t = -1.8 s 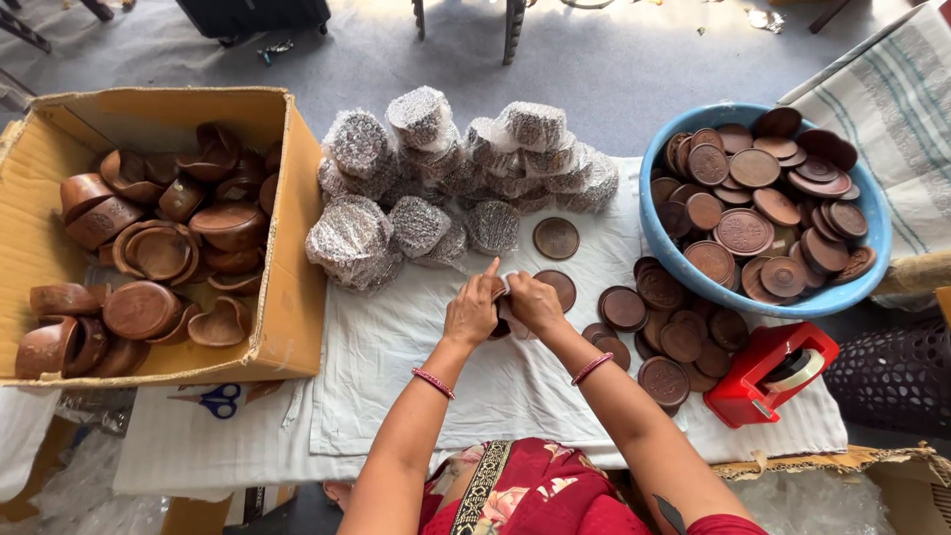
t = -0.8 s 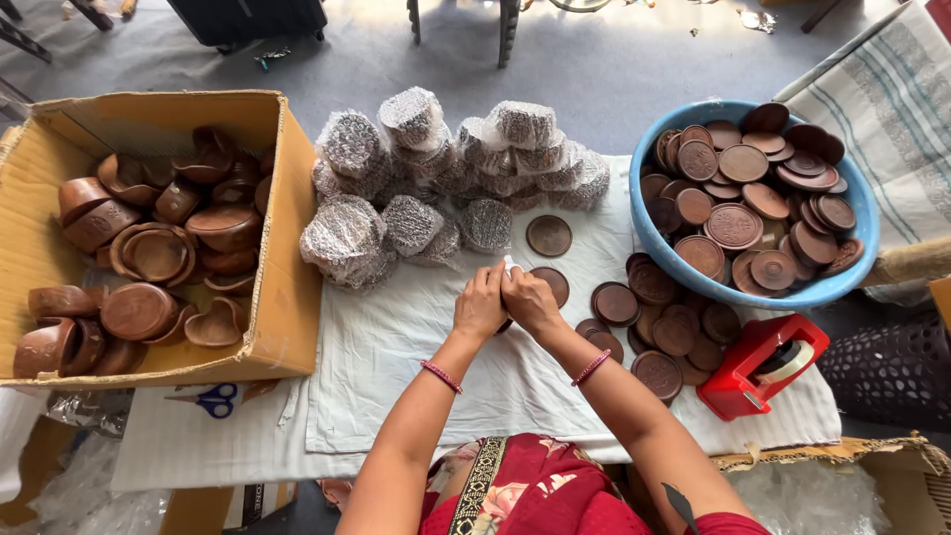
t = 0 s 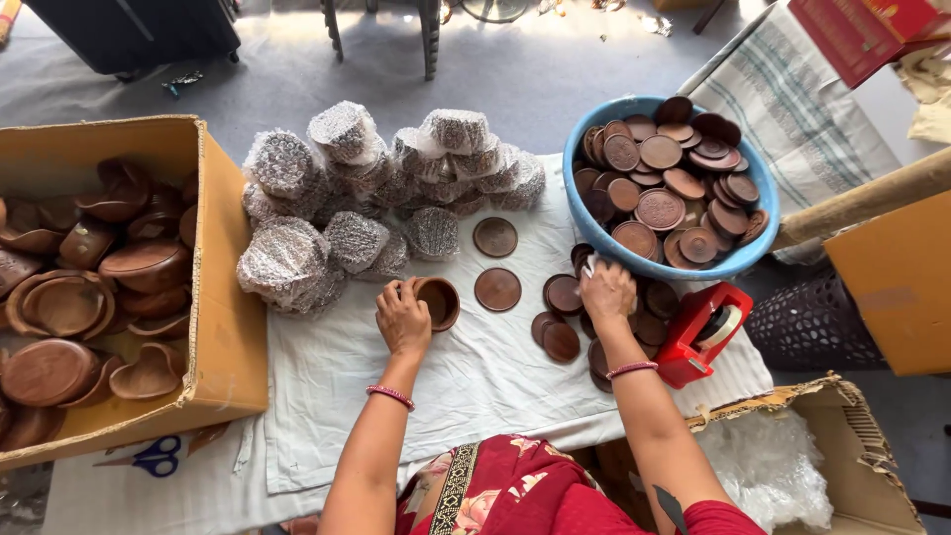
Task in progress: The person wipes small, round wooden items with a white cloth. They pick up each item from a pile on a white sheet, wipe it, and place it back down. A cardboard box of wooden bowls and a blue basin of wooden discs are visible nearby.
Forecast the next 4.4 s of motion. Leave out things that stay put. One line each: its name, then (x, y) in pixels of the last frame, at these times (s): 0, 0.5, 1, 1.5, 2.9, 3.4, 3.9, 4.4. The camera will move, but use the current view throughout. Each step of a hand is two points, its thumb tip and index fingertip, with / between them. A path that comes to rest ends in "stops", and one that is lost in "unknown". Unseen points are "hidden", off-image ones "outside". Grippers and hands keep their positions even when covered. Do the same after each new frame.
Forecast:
white wiping cloth: (591, 263) (578, 289) (464, 318) (466, 311) (458, 336) (452, 326) (457, 321) (461, 326)
left hand: (418, 301)/(412, 279) (479, 334)/(476, 325) (433, 304)/(463, 309) (443, 314)/(456, 310) (446, 317)/(460, 310) stops
right hand: (580, 271)/(591, 268) (561, 278)/(589, 270) (453, 347)/(467, 313) (466, 331)/(459, 309) (467, 349)/(464, 340) (460, 345)/(456, 338) (460, 335)/(457, 327) (460, 326)/(460, 317)

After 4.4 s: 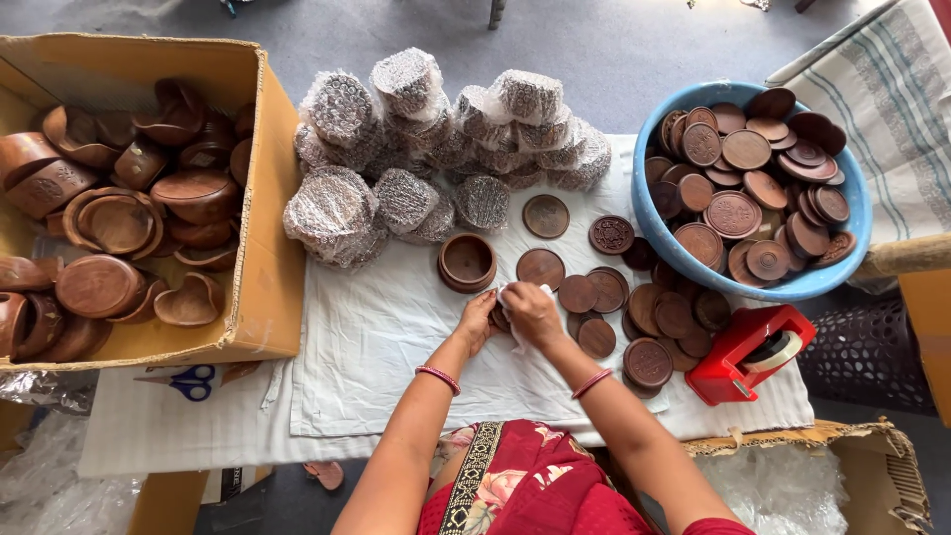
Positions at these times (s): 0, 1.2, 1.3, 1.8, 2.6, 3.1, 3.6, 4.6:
white wiping cloth: (508, 306) (504, 326) (501, 329) (508, 323) (522, 356) (531, 307) (537, 286) (521, 286)
carved wooden coaster: (501, 317) (498, 317) (510, 308) (500, 316) (515, 320) (511, 283) (515, 278) (493, 294)
left hand: (494, 293)/(509, 292) (497, 297)/(510, 293) (498, 297)/(510, 293) (499, 295)/(512, 292) (505, 299)/(512, 295) (494, 274)/(501, 263) (498, 268)/(509, 255) (481, 263)/(511, 253)
right hand: (507, 306)/(508, 297) (506, 307)/(506, 298) (502, 321)/(504, 310) (510, 304)/(511, 296) (524, 342)/(519, 330) (528, 325)/(520, 307) (530, 298)/(536, 275) (507, 308)/(501, 287)

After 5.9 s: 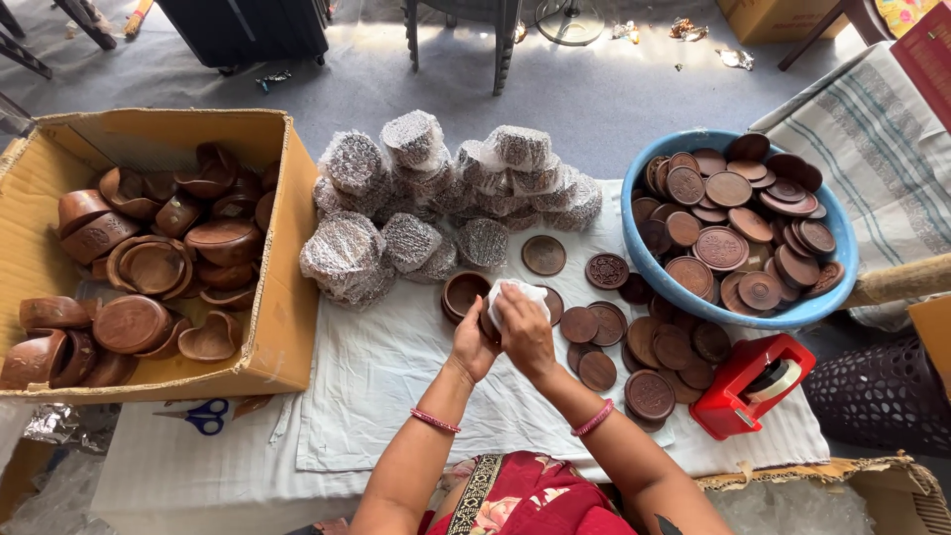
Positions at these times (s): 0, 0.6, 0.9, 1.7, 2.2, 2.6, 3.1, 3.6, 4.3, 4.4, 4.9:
white wiping cloth: (513, 297) (510, 306) (506, 308) (506, 309) (507, 301) (517, 296) (497, 300) (502, 298) (515, 304) (529, 327) (524, 334)
carved wooden coaster: (490, 320) (485, 319) (490, 301) (491, 297) (486, 305) (490, 312) (478, 295) (474, 308) (491, 304) (470, 295) hidden
left hand: (475, 297)/(502, 291) (472, 293)/(500, 285) (470, 293)/(497, 283) (469, 291)/(496, 281) (473, 290)/(501, 285) (472, 290)/(501, 282) (442, 287)/(487, 279) (434, 289)/(484, 279) (480, 295)/(492, 282) (493, 294)/(485, 273) (494, 301)/(485, 269)
right hand: (500, 318)/(496, 300) (496, 330)/(488, 311) (494, 333)/(488, 314) (504, 329)/(494, 313) (494, 328)/(485, 311) (502, 321)/(494, 302) (481, 328)/(471, 311) (489, 323)/(483, 304) (514, 313)/(511, 295) (512, 328)/(509, 315) (507, 353)/(504, 339)

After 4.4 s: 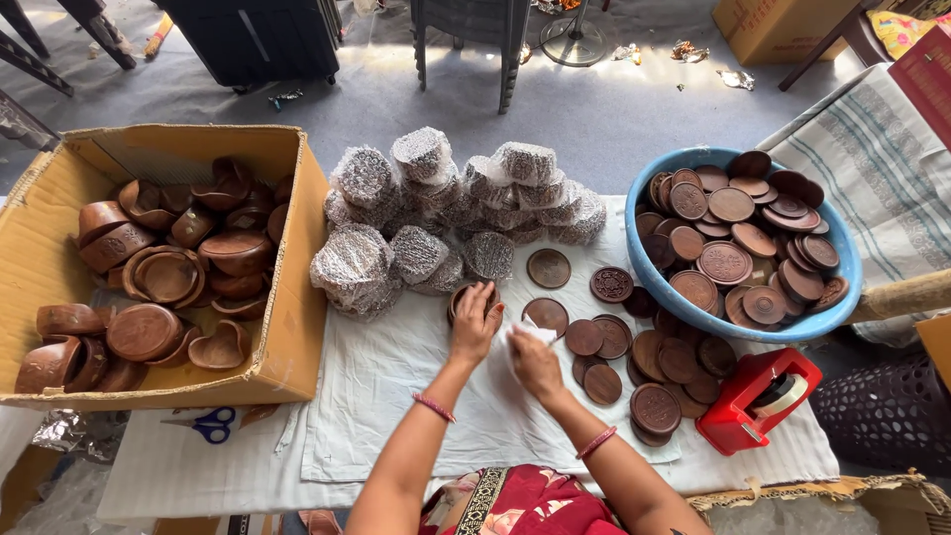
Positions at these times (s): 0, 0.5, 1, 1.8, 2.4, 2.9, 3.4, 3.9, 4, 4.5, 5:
white wiping cloth: (532, 336) (526, 343) (546, 326) (564, 326) (553, 329) (539, 362) (689, 344) (576, 324) (548, 326) (500, 344) (504, 356)
floral carved wooden coaster: hidden hidden hidden hidden (531, 347) (518, 347) (533, 322) (522, 310) stops
left hand: (497, 302)/(489, 282) (498, 310)/(489, 278) (495, 326)/(492, 294) (523, 364)/(538, 327) (527, 331)/(535, 325) (505, 326)/(519, 323) (538, 305)/(532, 299) (524, 328)/(524, 335) (516, 323)/(522, 325) (487, 334)/(507, 333) (483, 333)/(506, 329)
right hand: (515, 337)/(512, 323) (509, 361)/(506, 347) (558, 326)/(552, 309) (564, 351)/(569, 318) (550, 333)/(556, 324) (560, 360)/(553, 348) (662, 348)/(686, 337) (578, 340)/(588, 329) (545, 345)/(552, 327) (495, 369)/(493, 352) (505, 379)/(499, 365)

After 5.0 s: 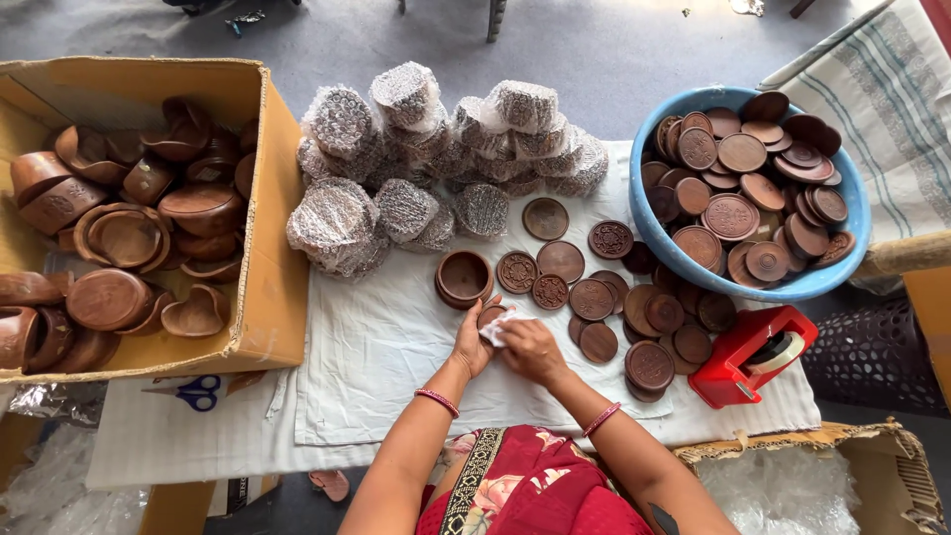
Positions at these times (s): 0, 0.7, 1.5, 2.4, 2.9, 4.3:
white wiping cloth: (501, 325) (496, 317) (496, 327) (509, 314) (496, 304) (479, 324)
small brown wooden coaster: (492, 317) (485, 325) (499, 316) (498, 330) (492, 326) (475, 338)
left hand: (478, 300)/(502, 295) (482, 303)/(504, 296) (484, 303)/(502, 298) (483, 304)/(502, 299) (480, 304)/(499, 301) (463, 317)/(481, 307)
right hand: (502, 348)/(496, 335) (494, 339)/(489, 325) (499, 350)/(490, 332) (520, 334)/(511, 319) (504, 327)/(497, 311) (490, 344)/(479, 331)

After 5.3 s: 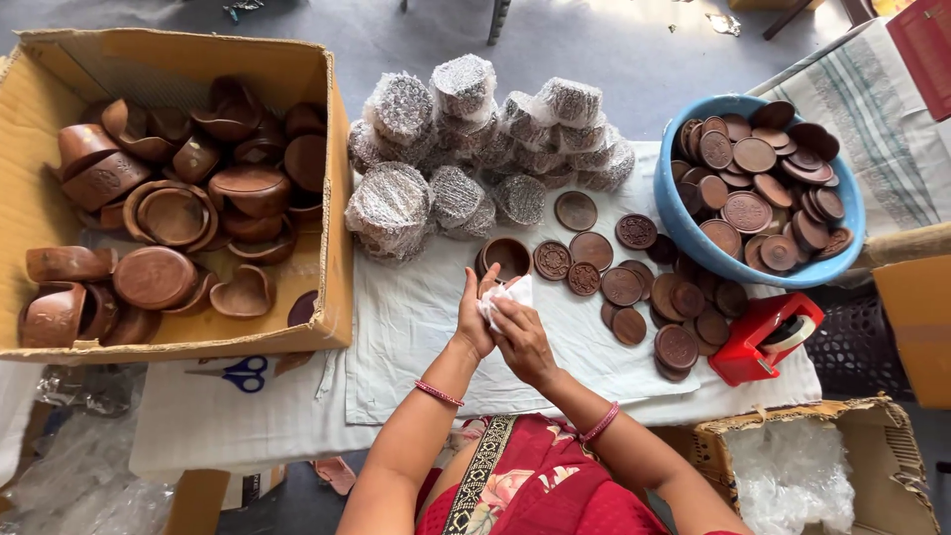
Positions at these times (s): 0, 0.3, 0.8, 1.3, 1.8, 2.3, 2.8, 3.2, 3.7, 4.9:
white wiping cloth: (505, 297) (514, 310) (555, 337) (625, 298) (524, 280) (522, 289) (535, 302) (531, 321) (525, 317) (539, 314)
small brown wooden coaster: (487, 305) (510, 257) hidden hidden hidden hidden hidden hidden hidden hidden
plain wooden coaster: (629, 325) (629, 325) (629, 325) (621, 319) (510, 309) (508, 310) (517, 307) stops
left hand: (472, 271)/(498, 263) (516, 253)/(517, 239) (537, 264)/(530, 223) (549, 282)/(546, 265) (506, 284)/(524, 294) (507, 285)/(525, 287) stops
right hand: (496, 330)/(493, 313) (521, 316)/(514, 299) (574, 326)/(568, 314) (615, 319)/(632, 299) (519, 299)/(533, 274) (524, 309)/(527, 288) (541, 319)/(538, 300) (541, 331)/(532, 314) (531, 330)/(522, 315) (540, 322)/(538, 311)

